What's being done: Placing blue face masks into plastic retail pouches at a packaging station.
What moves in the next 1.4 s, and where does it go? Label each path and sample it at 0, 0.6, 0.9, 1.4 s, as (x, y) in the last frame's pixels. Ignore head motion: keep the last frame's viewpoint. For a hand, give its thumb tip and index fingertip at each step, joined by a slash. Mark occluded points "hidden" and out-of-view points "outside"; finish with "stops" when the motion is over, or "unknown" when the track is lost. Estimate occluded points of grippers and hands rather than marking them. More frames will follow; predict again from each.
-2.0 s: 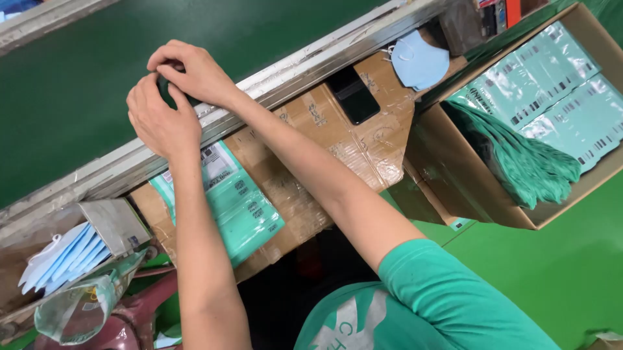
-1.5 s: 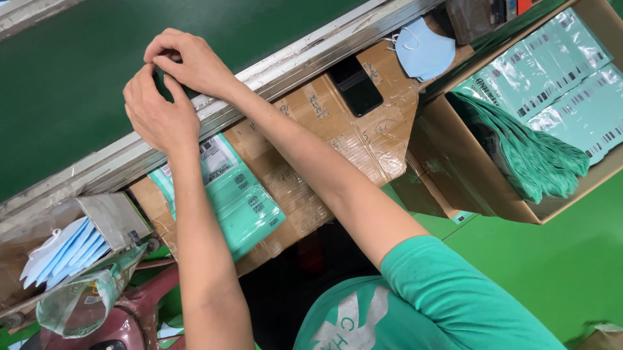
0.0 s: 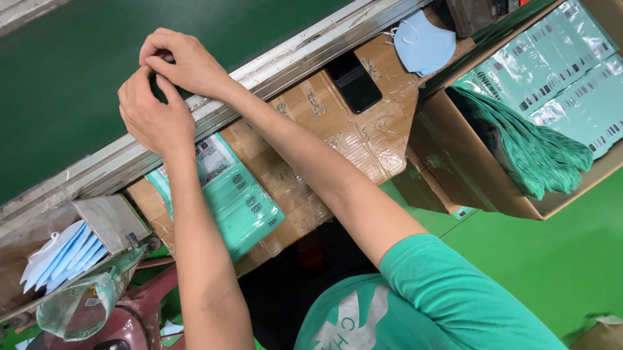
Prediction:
right hand: (149, 58)/(149, 63) (151, 58)/(148, 62) (152, 60)/(150, 63) (167, 56)/(163, 52)

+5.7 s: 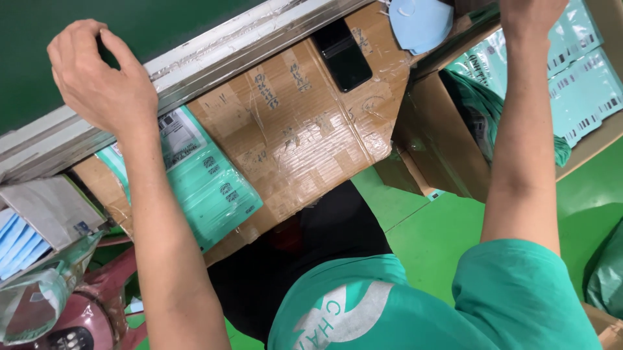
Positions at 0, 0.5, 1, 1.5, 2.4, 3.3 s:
left hand: (105, 46)/(105, 38) (96, 40)/(98, 37) (14, 50)/(30, 63) outside/(7, 77) outside/(3, 95) outside

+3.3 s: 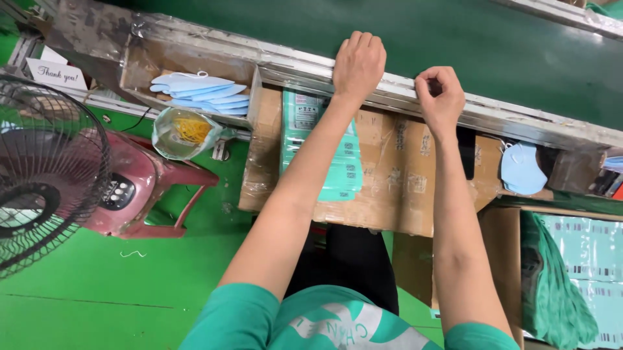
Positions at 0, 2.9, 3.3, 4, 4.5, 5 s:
stack of blue face masks: (201, 92) (201, 92) (201, 92) (201, 92) (202, 120) (208, 101)
left hand: (380, 44)/(375, 52) (595, 220)/(617, 203) (419, 55)/(411, 27) (406, 59)/(383, 29) (398, 52)/(388, 26) (427, 61)/(414, 31)
right hand: (420, 77)/(423, 79) (420, 79)/(418, 68) (428, 79)/(431, 66) (262, 121)/(204, 85) (240, 109)/(190, 94) (251, 112)/(217, 106)

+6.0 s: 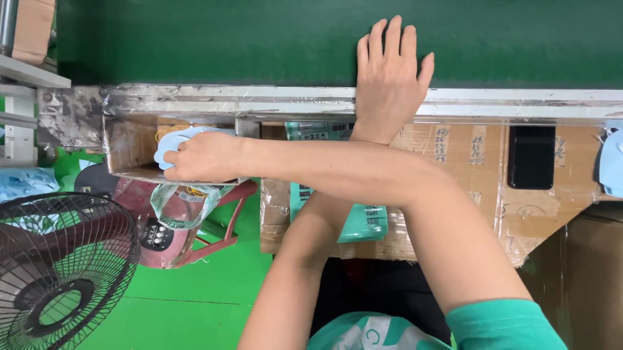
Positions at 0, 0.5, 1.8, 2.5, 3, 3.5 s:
stack of blue face masks: (183, 144) (180, 140) (182, 171) (175, 168) (175, 142) (175, 131)
left hand: (429, 56)/(409, 28) (439, 55)/(421, 25) (435, 57)/(416, 33) (432, 56)/(412, 34) (395, 119)/(413, 77) (188, 152)/(125, 134)
right hand: (190, 175)/(182, 172) (195, 173)/(183, 171) (197, 162)/(163, 151) (191, 159)/(153, 143) (203, 125)/(178, 107) (207, 127)/(182, 103)

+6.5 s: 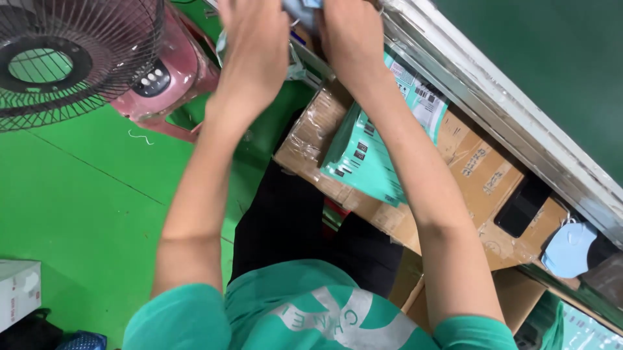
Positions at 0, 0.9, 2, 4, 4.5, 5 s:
stack of blue face masks: (302, 12) (272, 9) (314, 34) stops
right hand: (319, 16)/(322, 1) (288, 50)/(284, 11) (419, 226)/(415, 223) (410, 225)/(408, 221) (424, 215)/(423, 211) (446, 206)/(448, 203)

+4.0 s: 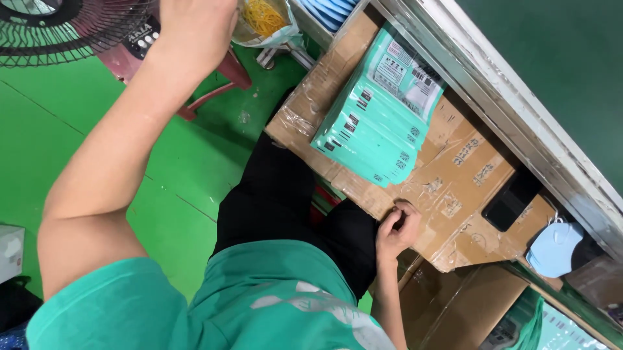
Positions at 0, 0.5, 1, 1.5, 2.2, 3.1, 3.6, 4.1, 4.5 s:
stack of green plastic pouches: (380, 107) (380, 107) (380, 107) (380, 107) (380, 107) (378, 123) (398, 129) (430, 130) (430, 130)
right hand: (400, 209)/(398, 205) (415, 200)/(414, 196) (438, 193)/(440, 190) (432, 194)/(433, 190) (422, 181)/(418, 178) (433, 164)/(421, 141) (430, 168)/(417, 145) (419, 181)/(410, 165) (495, 219)/(549, 218)

